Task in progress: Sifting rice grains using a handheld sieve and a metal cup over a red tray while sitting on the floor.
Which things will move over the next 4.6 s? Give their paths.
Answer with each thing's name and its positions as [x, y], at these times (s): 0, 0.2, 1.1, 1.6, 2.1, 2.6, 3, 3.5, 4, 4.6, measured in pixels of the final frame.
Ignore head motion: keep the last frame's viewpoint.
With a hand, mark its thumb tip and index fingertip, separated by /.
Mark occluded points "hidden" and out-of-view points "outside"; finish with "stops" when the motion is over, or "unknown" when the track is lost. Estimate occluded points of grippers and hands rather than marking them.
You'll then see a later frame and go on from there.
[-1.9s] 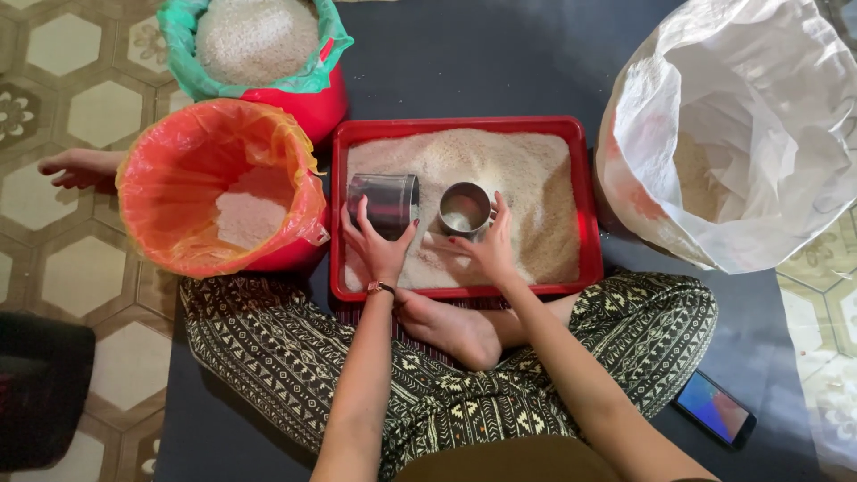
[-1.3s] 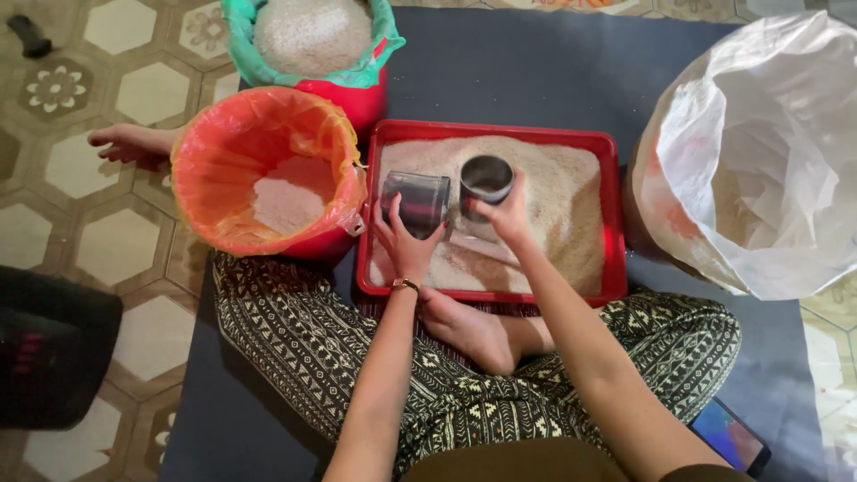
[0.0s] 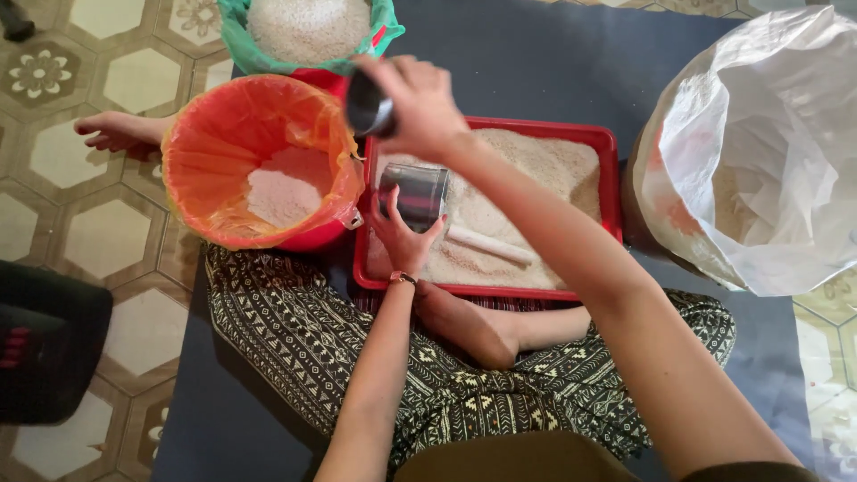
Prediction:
large plain steel cup: [414, 194] [413, 192] [498, 167] [546, 175] [476, 176] [526, 164] [711, 128] [696, 122] [466, 192] [463, 196]
small labelled tin can: [376, 103] [468, 115] [546, 204] [542, 209] [527, 198] [515, 203] stops
short white pipe: [490, 245] [490, 245] [490, 245] [490, 245] [490, 245] [490, 245] [509, 242] [510, 244] [529, 179] [525, 216]
left hand: [444, 221]/[398, 189] [445, 219]/[399, 186] [478, 198]/[438, 157] [501, 209]/[466, 164] [409, 186]/[410, 190] [464, 191]/[411, 164] [509, 200]/[503, 152] [499, 190]/[498, 157] [442, 226]/[410, 185] [440, 224]/[408, 184]
right hand: [388, 145]/[359, 63] [456, 137]/[476, 96] [543, 198]/[547, 223] [542, 204]/[536, 224] [512, 209]/[519, 214] [484, 235]/[489, 218] [481, 255]/[491, 242] [486, 258]/[490, 241] [510, 191]/[511, 173] [509, 227]/[503, 207]

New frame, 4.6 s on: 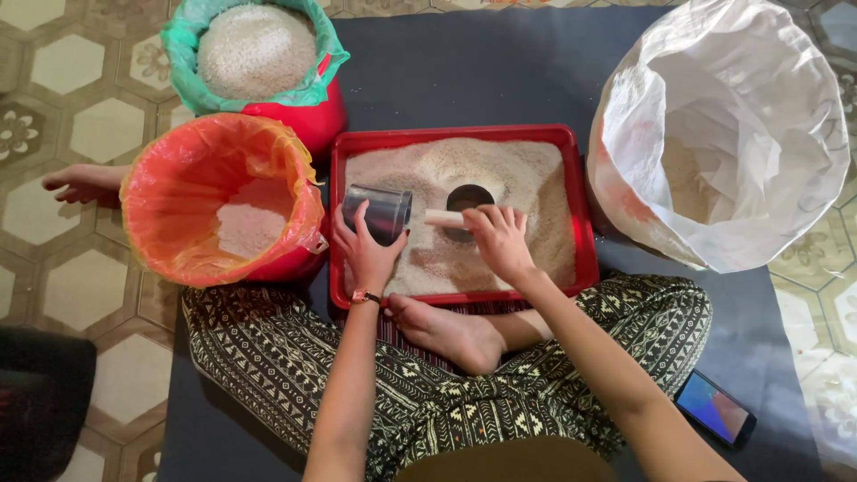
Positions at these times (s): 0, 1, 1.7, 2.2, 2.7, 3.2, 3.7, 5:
large plain steel cup: [378, 212] [390, 206] stops
small labelled tin can: [469, 209] [469, 212] [385, 218] [235, 191] [235, 182] [467, 260] [504, 209] [472, 209]
short white pipe: [471, 220] [469, 247] stops
left hand: [406, 235]/[367, 200] [488, 237]/[445, 189] [408, 224]/[348, 210] [177, 218]/[207, 176] [177, 206]/[201, 174] [480, 236]/[464, 230] [417, 208]/[375, 185] [381, 205]/[360, 211]
right hand: [473, 230]/[464, 212] [489, 242]/[499, 201] [458, 265]/[468, 239] [449, 276]/[454, 254] [450, 275]/[453, 254] [498, 246]/[495, 222] [522, 219]/[521, 225] [474, 228]/[475, 226]

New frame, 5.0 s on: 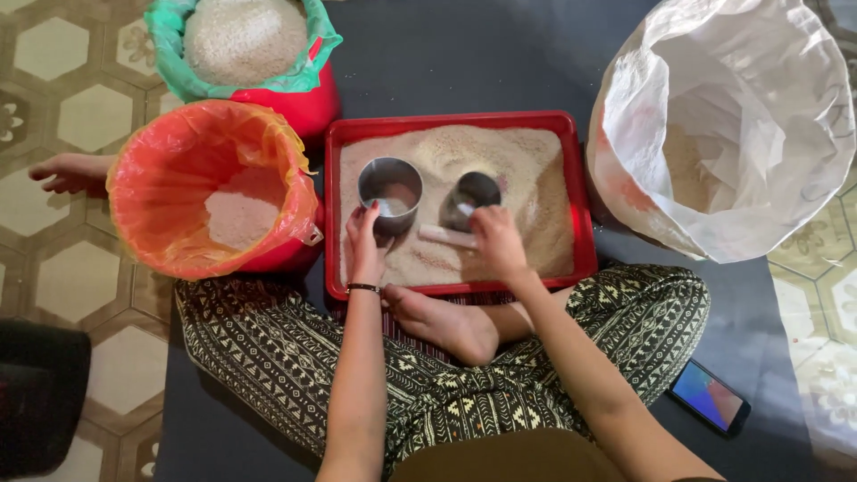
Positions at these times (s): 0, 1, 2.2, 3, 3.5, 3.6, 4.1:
large plain steel cup: [390, 193] [534, 115] [376, 195] [394, 191] stops
small labelled tin can: [471, 201] [460, 201] [460, 201] [460, 201] [467, 198] [470, 198] [417, 190]
short white pipe: [453, 237] [478, 232] [469, 170] [463, 248] stops
left hand: [378, 197]/[357, 203] [470, 186]/[450, 145] [409, 220]/[371, 185] [413, 213]/[376, 179] [489, 217]/[458, 158] [489, 217]/[461, 161] [436, 188]/[371, 163]
right hand: [473, 221]/[474, 219] [458, 252]/[463, 232] [469, 181]/[468, 161] [459, 258]/[460, 242] stops

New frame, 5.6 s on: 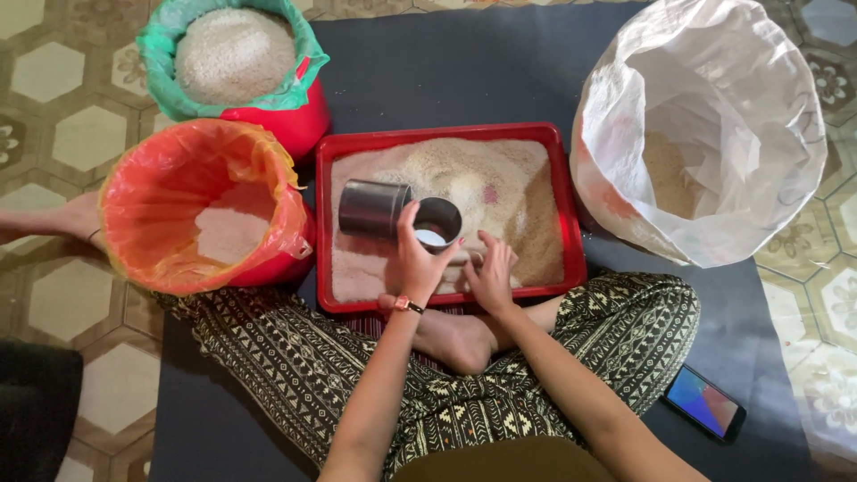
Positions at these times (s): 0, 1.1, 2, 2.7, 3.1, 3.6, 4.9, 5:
large plain steel cup: [374, 210] [379, 204] [408, 210] [381, 204] [379, 199] [407, 162] [360, 209] [359, 211]
small labelled tin can: [435, 225] [507, 206] [472, 207] [449, 204] stops
short white pipe: [461, 257] [461, 257] [461, 257] [461, 257] [461, 257] [451, 254] [454, 176] [454, 190]
left hand: [465, 239]/[420, 202] [404, 227]/[359, 200] [423, 227]/[375, 207] [382, 210]/[356, 217] [375, 208]/[347, 216] [437, 205]/[394, 162] [396, 228]/[345, 201] [397, 229]/[346, 201]
right hand: [464, 263]/[476, 232] [509, 228]/[512, 227] [483, 220]/[479, 228] [446, 230]/[446, 226] [442, 263]/[445, 250] [441, 262]/[444, 244] [450, 186]/[449, 166] [450, 201]/[449, 182]

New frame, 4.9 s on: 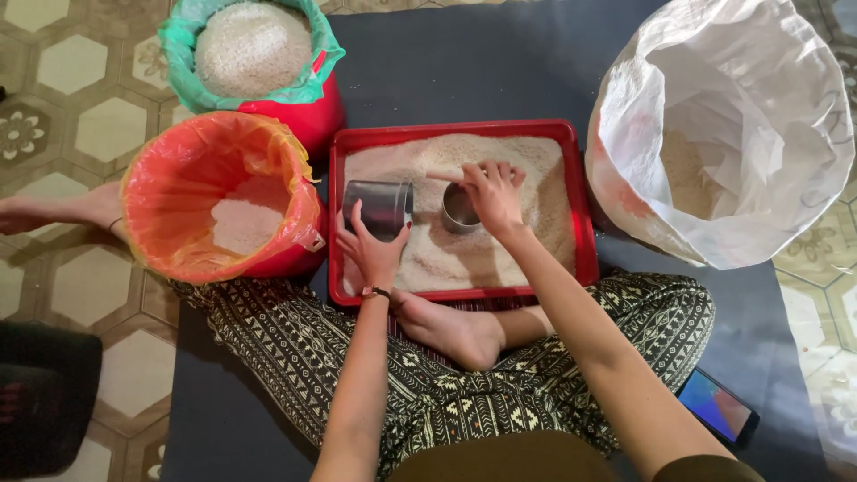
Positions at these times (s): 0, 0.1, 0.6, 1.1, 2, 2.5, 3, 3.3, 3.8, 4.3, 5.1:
large plain steel cup: [379, 208] [379, 210] [380, 211] [378, 213] [383, 198] [378, 229] [388, 199] [432, 199] [396, 196] [402, 194] [395, 181]
small labelled tin can: [462, 208] [462, 208] [469, 209] [468, 192] [285, 162] [305, 158] [516, 180] [500, 205] [466, 209] stops
short white pipe: [470, 178] [470, 192] [452, 255] [452, 255] [452, 255] [452, 255] [452, 255] [452, 255] [452, 255] [452, 255] [454, 244]
left hand: [409, 228]/[360, 200] [410, 229]/[361, 200] [411, 229]/[361, 201] [411, 233]/[361, 203] [408, 233]/[356, 212] [412, 234]/[362, 206] [421, 220]/[375, 190] [457, 218]/[411, 188] [387, 204]/[368, 210] [392, 204]/[370, 207] [410, 203]/[359, 197]
right hand: [464, 189]/[463, 168] [463, 203]/[463, 184] [452, 234]/[493, 186] [446, 202]/[492, 168] [261, 187]/[241, 182] [299, 190]/[250, 160] [509, 179]/[528, 185] [512, 200]/[513, 207] [460, 231]/[472, 226] [456, 241]/[472, 211] [448, 257]/[452, 241]

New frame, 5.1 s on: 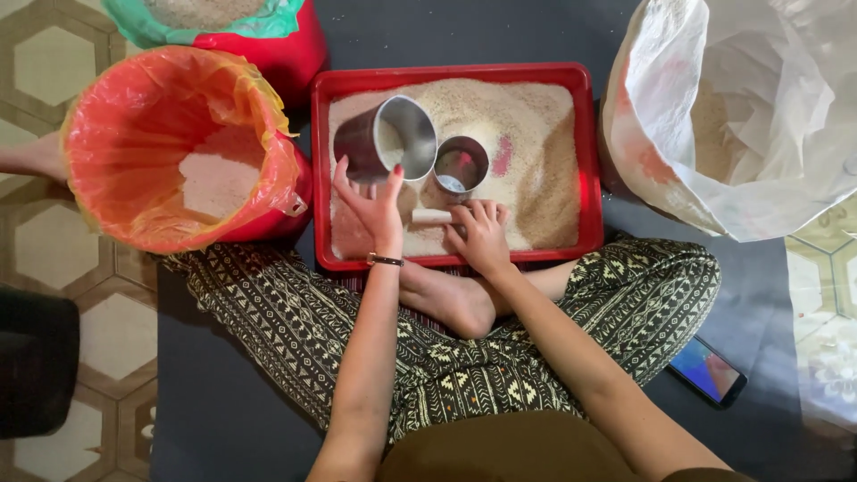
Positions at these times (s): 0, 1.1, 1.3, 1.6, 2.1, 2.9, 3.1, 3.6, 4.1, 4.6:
large plain steel cup: [387, 141] [373, 147] [378, 162] [378, 164] [378, 169] [376, 167] [376, 176] [384, 146] [378, 167] [426, 152]
small labelled tin can: [461, 166] [461, 166] [461, 166] [461, 166] [461, 166] [397, 94] [279, 90] [250, 85] [448, 101] [515, 141]
short white pipe: [453, 217] [464, 206] [467, 143] [460, 145] [450, 230] stops
left hand: [403, 166]/[345, 157] [416, 177]/[364, 150] [414, 186]/[361, 154] [416, 187]/[362, 156] [414, 190]/[363, 159] [415, 191]/[361, 160] [414, 190]/[360, 162] [409, 192]/[355, 165] [414, 192]/[362, 158] [461, 176]/[411, 137]
right hand: [443, 226]/[449, 209] [452, 214]/[453, 194] [459, 157]/[461, 136] [458, 156]/[455, 138] [448, 209]/[484, 162] [379, 136]/[409, 61] [303, 136]/[243, 62] [247, 103]/[178, 88] [438, 105]/[477, 93] [525, 143]/[528, 161]

